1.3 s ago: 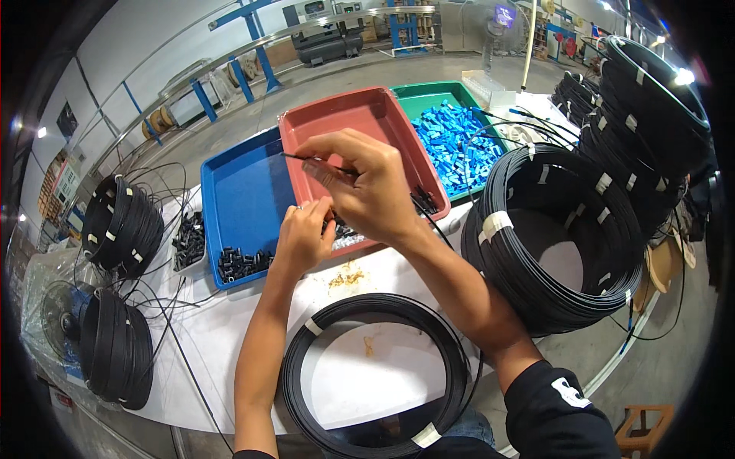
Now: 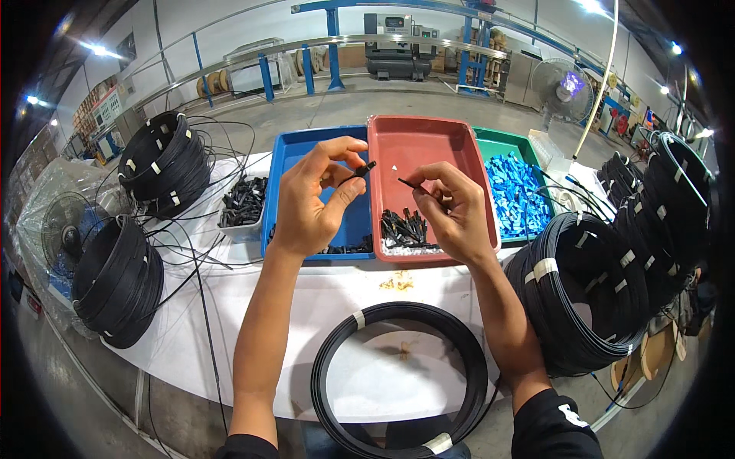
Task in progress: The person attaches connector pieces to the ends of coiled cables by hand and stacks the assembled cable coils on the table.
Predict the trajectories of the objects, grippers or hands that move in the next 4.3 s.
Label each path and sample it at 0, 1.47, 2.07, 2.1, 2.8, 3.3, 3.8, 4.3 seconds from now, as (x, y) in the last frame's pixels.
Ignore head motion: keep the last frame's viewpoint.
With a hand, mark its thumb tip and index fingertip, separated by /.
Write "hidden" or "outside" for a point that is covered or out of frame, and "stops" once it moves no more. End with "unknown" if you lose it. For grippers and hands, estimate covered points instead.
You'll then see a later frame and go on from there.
black cable end: (413, 186) (397, 199) (408, 190) (408, 190) (393, 210) (406, 187) (407, 189) (411, 197)
black connector body: (364, 170) (361, 193) (364, 203) (365, 202) (369, 229) (380, 193) (381, 188) (387, 194)
left hand: (362, 180)/(358, 147) (362, 190)/(356, 167) (367, 201)/(338, 134) (367, 203)/(341, 135) (374, 224)/(354, 141) (391, 203)/(382, 181) (377, 196)/(377, 176) (382, 203)/(385, 185)
right hand: (420, 194)/(411, 182) (397, 206)/(399, 198) (407, 199)/(408, 189) (407, 199)/(408, 189) (390, 213)/(385, 204) (403, 192)/(403, 183) (412, 198)/(406, 185) (408, 204)/(408, 191)

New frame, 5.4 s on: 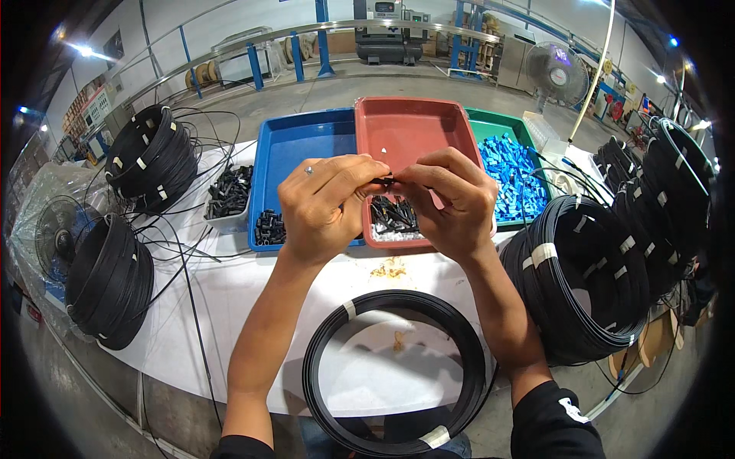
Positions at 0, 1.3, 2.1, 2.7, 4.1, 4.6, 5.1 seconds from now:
black cable end: (397, 181) (390, 191) (393, 187) (398, 193) (392, 195) (381, 199) (381, 202)
black connector body: (381, 181) (358, 187) (364, 186) (385, 193) (360, 196) (363, 199) (369, 203)
left hand: (372, 176)/(379, 168) (349, 178)/(356, 179) (360, 184)/(371, 181) (369, 184)/(373, 185) (370, 207)/(357, 192) (349, 197)/(351, 199) (357, 211)/(338, 234)
right hand: (396, 181)/(402, 173) (387, 200)/(380, 182) (400, 191)/(390, 180) (408, 193)/(395, 184) (397, 193)/(391, 189) (387, 213)/(385, 203) (384, 214)/(384, 206)

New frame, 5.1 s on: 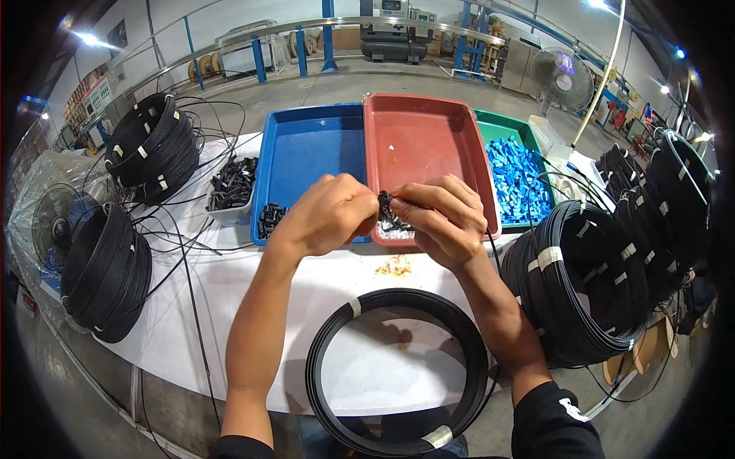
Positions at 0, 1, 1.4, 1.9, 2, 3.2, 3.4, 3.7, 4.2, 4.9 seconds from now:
black cable end: (394, 199) (405, 203) (416, 205) (428, 203) (429, 203) (394, 201) (402, 203) (409, 216) (402, 206) (404, 191)
black connector body: (381, 200) (390, 202) (400, 207) (402, 210) (404, 210) (378, 200) (382, 204) (389, 220) (385, 205) (381, 194)
left hand: (370, 207)/(348, 229) (376, 215)/(364, 224) (392, 222)/(378, 227) (389, 234)/(376, 232) (389, 231)/(375, 227) (371, 203)/(351, 227) (367, 217)/(362, 226) (366, 228)/(366, 231) (375, 211)/(354, 232) (347, 181)/(359, 165)
right hand: (396, 212)/(398, 203) (407, 207)/(405, 194) (418, 202)/(411, 192) (408, 212)/(407, 210) (404, 211)/(405, 209) (398, 203)/(397, 188) (416, 209)/(406, 194) (420, 220)/(412, 208) (400, 208)/(401, 196) (403, 198)/(404, 185)

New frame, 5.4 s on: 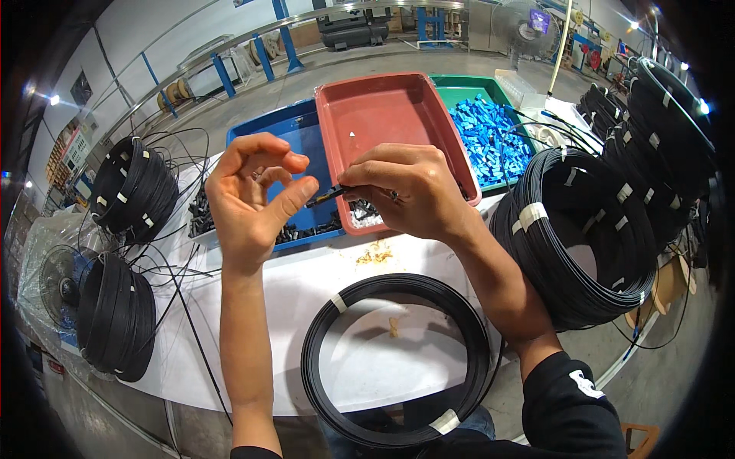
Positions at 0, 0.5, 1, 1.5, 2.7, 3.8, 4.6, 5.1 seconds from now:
black cable end: (349, 188) (352, 177) (342, 192) (343, 199) (360, 195) (356, 146) (360, 155) (358, 159)
black connector body: (325, 196) (337, 180) (326, 198) (328, 204) (345, 199) (338, 142) (339, 151) (336, 156)
left hand: (303, 179)/(290, 150) (324, 182)/(322, 170) (311, 204)/(326, 229) (315, 209)/(320, 238) (341, 207)/(333, 218) (368, 219)/(373, 217) (350, 175)/(351, 172) (280, 170)/(288, 156)
right hand: (353, 195)/(348, 182) (361, 179)/(354, 171) (355, 198)/(352, 194) (351, 210)/(345, 198) (361, 194)/(349, 183) (376, 151)/(351, 138) (372, 162)/(348, 146) (362, 162)/(344, 149)

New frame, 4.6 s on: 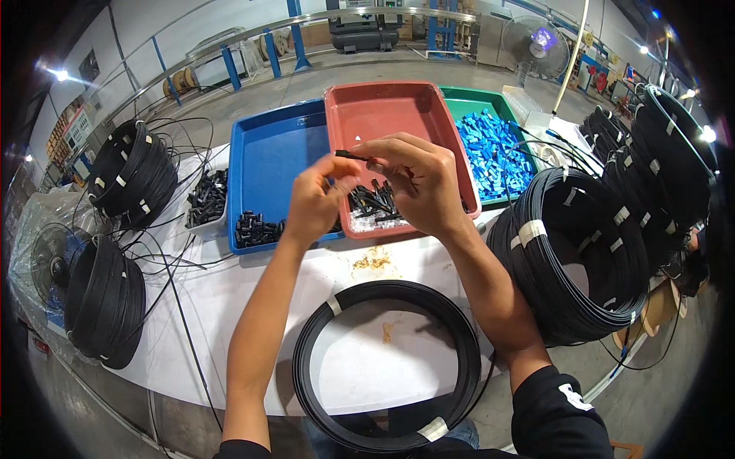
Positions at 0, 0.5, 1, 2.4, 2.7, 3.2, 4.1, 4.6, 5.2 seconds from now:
black cable end: (367, 160) (367, 163) (359, 169) (375, 162) (368, 174) (334, 236) hidden hidden (354, 230)
black connector body: (347, 154) (345, 158) (337, 164) (345, 166) (346, 177) hidden hidden hidden (338, 233)
small white connector cap: hidden (297, 165) (320, 164) (326, 167) (333, 177) hidden hidden hidden hidden
left hand: (353, 179)/(355, 175) (288, 168)/(297, 154) (313, 168)/(311, 151) (322, 174)/(318, 149) (319, 185)/(320, 171) (330, 169)/(330, 150) (463, 127)/(466, 123) (453, 129)/(462, 125) (285, 200)/(287, 194)
right hand: (378, 168)/(357, 150) (370, 167)/(354, 152) (363, 171)/(349, 158) (373, 164)/(366, 151) (367, 175)/(360, 160) (341, 243)/(329, 235) (343, 276)/(322, 256) (340, 262)/(330, 247) (351, 243)/(343, 229)

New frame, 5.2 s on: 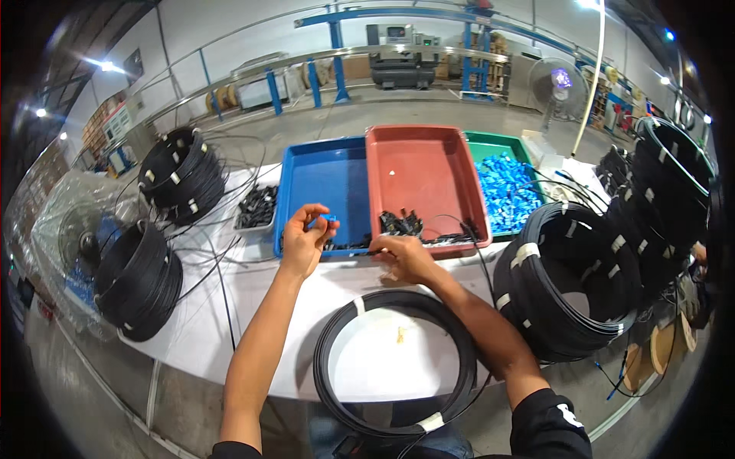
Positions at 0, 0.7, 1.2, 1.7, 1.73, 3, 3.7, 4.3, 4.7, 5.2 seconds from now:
black cable end: (381, 250) (372, 255) (374, 255) (370, 261) (370, 261) (376, 263) (373, 272) stops
black connector body: (367, 251) (359, 257) (362, 256) (358, 262) (358, 262) (362, 265) (364, 276) (364, 273) (368, 274) (368, 277)
blue connector housing: (327, 218) (333, 259) (327, 254) (336, 266) (337, 267) (340, 270) (353, 281) (353, 277) (361, 279) (364, 280)
left hand: (328, 218)/(330, 213) (329, 257)/(334, 255) (326, 256)/(329, 248) (345, 266)/(330, 263) (347, 267)/(332, 263) (354, 276)/(337, 268) (371, 288)/(355, 272) (356, 280)/(346, 276) (359, 287)/(353, 285) (363, 288)/(358, 284)
right hand: (377, 261)/(372, 249) (379, 259)/(369, 252) (383, 258)/(368, 251) (390, 263)/(364, 259) (391, 264)/(364, 259) (383, 268)/(375, 247) (376, 274)/(373, 258) (379, 274)/(373, 264) (380, 269)/(376, 268) (379, 272)/(376, 272)

